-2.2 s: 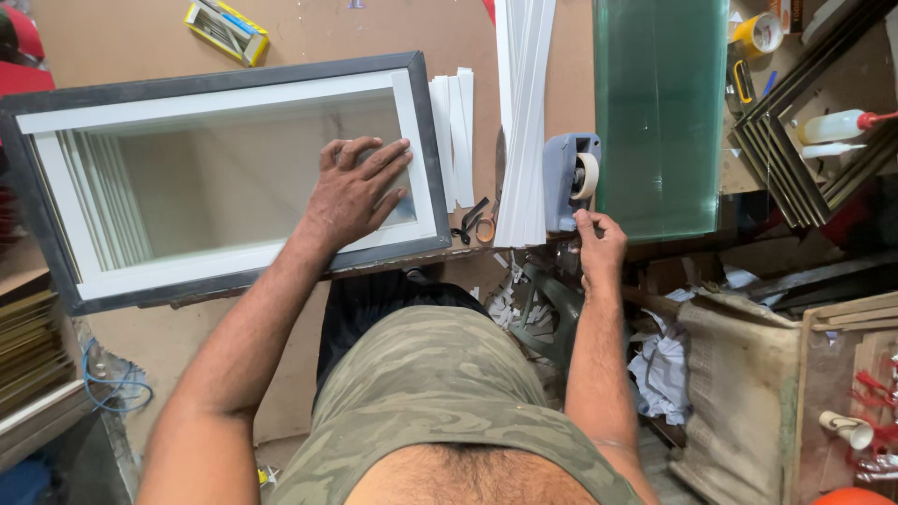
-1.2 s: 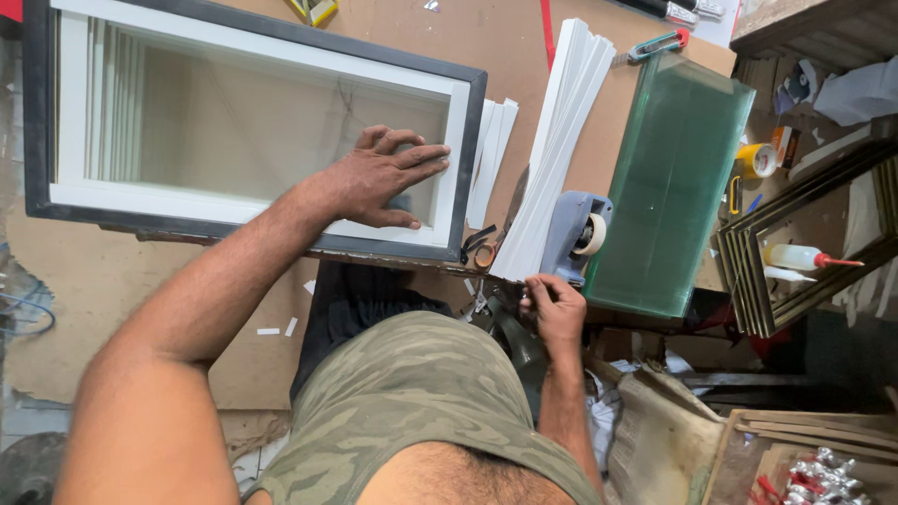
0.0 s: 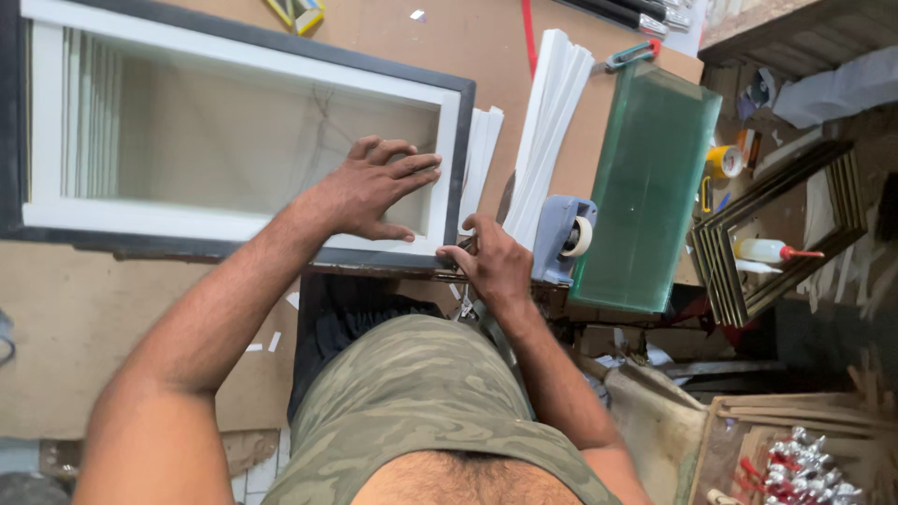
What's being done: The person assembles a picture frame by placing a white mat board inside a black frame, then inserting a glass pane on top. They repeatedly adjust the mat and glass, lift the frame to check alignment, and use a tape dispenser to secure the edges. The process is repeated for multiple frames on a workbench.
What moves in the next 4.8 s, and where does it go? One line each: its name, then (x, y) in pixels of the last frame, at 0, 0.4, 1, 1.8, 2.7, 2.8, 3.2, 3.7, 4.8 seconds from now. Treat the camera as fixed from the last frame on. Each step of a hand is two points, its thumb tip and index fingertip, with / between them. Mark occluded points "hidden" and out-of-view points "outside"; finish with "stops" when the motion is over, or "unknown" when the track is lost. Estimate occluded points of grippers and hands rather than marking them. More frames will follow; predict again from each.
short white mat strip: hidden hidden hidden hidden hidden hidden (491, 157) (531, 174) (419, 263)
left hand: (406, 245)/(431, 172) (457, 229)/(464, 184) (500, 213)/(497, 202) (442, 141)/(444, 72) (432, 139)/(431, 58) (435, 144)/(434, 51) (448, 177)/(468, 79) (464, 200)/(486, 95) (414, 266)/(422, 258)
right hand: (443, 246)/(474, 229) (595, 271)/(590, 275) (616, 296)/(609, 297) (505, 60)/(501, 51) (444, 24)/outside (472, 33)/(505, 34) (473, 180)/(492, 193) (522, 207)/(521, 210) (588, 259)/(577, 269)

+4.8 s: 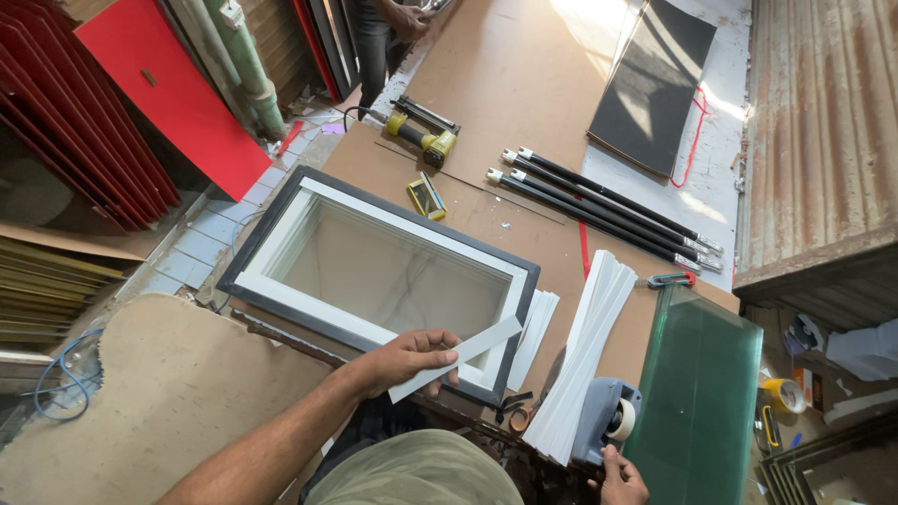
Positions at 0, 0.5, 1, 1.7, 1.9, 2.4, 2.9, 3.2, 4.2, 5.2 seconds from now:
short white mat strip: (456, 359) (378, 303) (303, 238) (262, 239) (267, 243) (252, 239) (244, 227) (246, 236) stops
left hand: (453, 353)/(460, 355) (372, 297)/(378, 291) (259, 212)/(262, 213) (147, 175)/(163, 176) (129, 182)/(148, 179) (122, 188)/(138, 187) (131, 197)/(149, 170) (129, 211)/(153, 177) (135, 224)/(163, 185) unknown

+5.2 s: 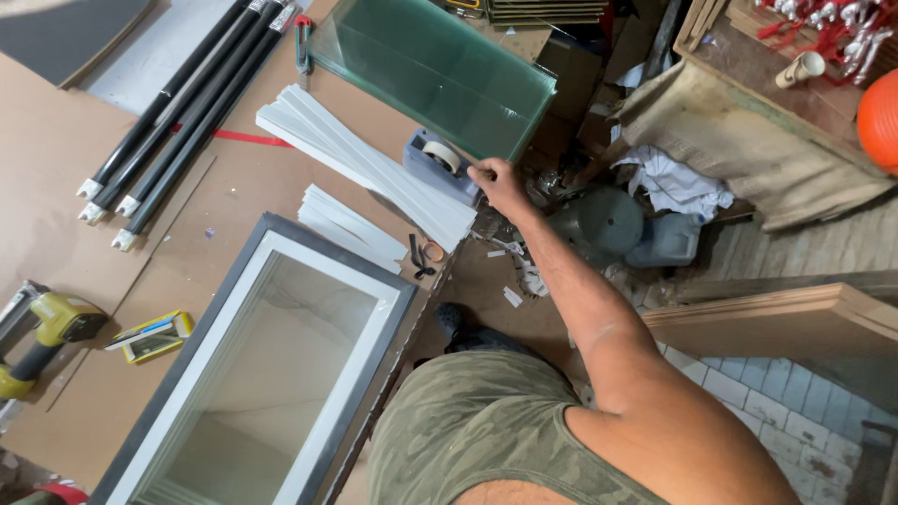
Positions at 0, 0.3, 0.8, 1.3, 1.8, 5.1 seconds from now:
right hand: (453, 161)/(465, 159) (459, 156)/(465, 170) (481, 165)/(484, 166) (444, 178)/(456, 179) (102, 432)/(102, 432) outside

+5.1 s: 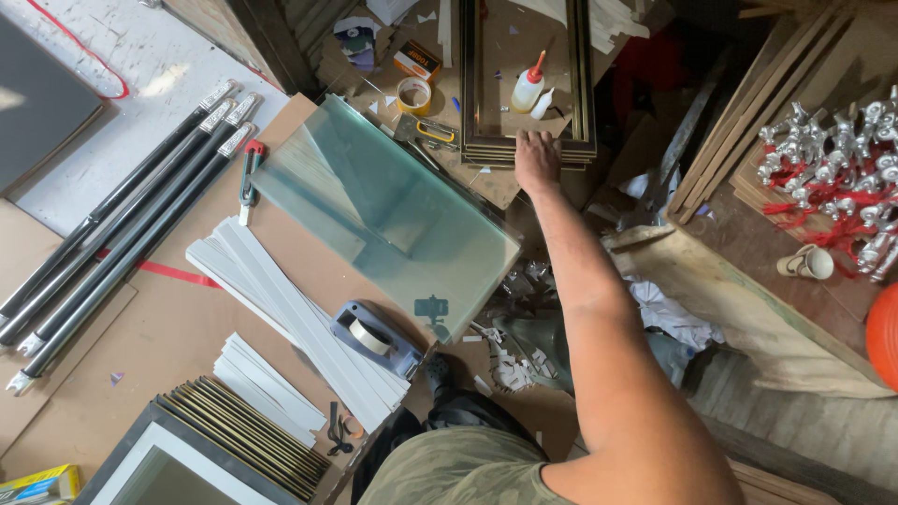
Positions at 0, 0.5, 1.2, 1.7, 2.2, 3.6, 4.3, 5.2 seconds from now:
black rectangular picture frame: (528, 63) outside (247, 327) outside outside outside stops
clear glass pane: (386, 217) (386, 217) (386, 217) (386, 217) (386, 217) (386, 217) (382, 225) (450, 198)
right hand: (512, 136)/(513, 116) outside (389, 324)/(410, 303) (188, 480)/(187, 442) outside (401, 384)/(414, 361) (490, 281)/(490, 285) (541, 260)/(542, 255)

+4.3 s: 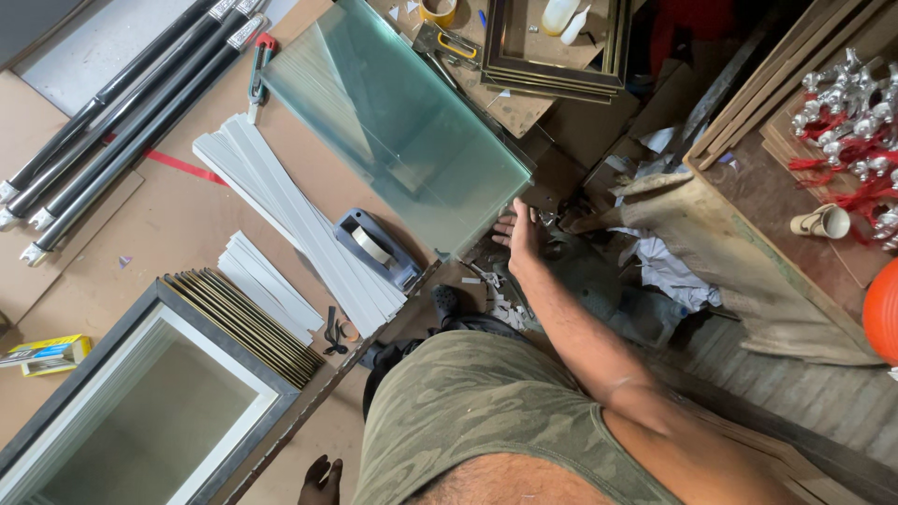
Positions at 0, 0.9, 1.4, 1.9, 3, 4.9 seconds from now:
black rectangular picture frame: (147, 418) (147, 418) (147, 418) (147, 418) (144, 430) (82, 498)
clear glass pane: (400, 130) (471, 100) (256, 277) (114, 476) (112, 454) (82, 498)
left hand: (348, 440)/(326, 436) (363, 431)/(359, 435) outside/(49, 483) outside outside unknown
right hand: (505, 190)/(504, 197) (562, 160)/(563, 158) (488, 199)/(465, 183) (213, 376)/(205, 351) (224, 372)/(208, 351) (303, 346)/(313, 339)

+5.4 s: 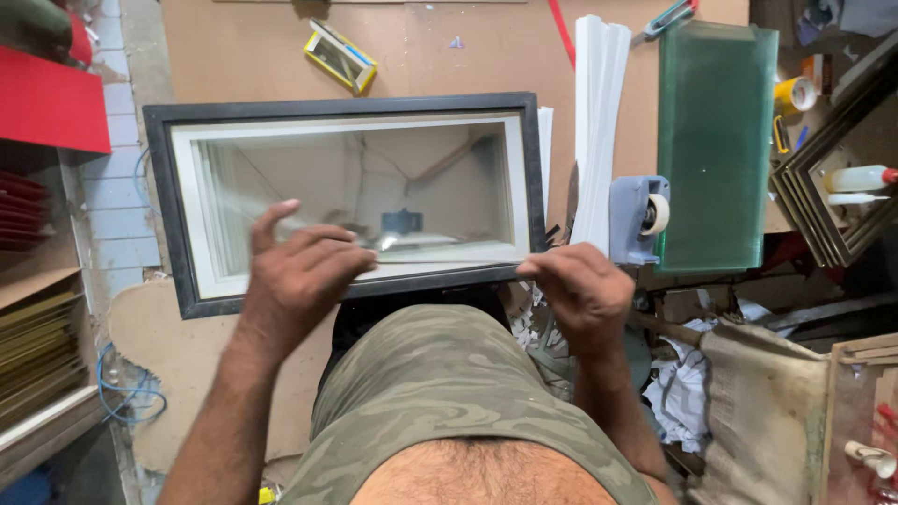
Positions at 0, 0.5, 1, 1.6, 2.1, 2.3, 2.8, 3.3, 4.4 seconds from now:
long white mat strip: (407, 264) (368, 263) (371, 280) (364, 274) stops
long white mat strip: hidden hidden hidden hidden hidden hidden (604, 136) (400, 124) (350, 108)
left hand: (370, 264)/(370, 258) (248, 284)/(237, 279) (209, 323)/(207, 308) (163, 312)/(174, 317) (225, 302)/(221, 303) (328, 296)/(319, 286) (352, 293)/(347, 280) (444, 263)/(450, 233) (166, 160)/(151, 119)
right hand: (523, 269)/(527, 255) (512, 252)/(510, 241) (506, 287)/(519, 262) (572, 259)/(591, 257) (584, 261)/(603, 262) (587, 260)/(608, 261) (609, 259)/(615, 262) (481, 281)/(483, 267) (491, 122)/(501, 101)

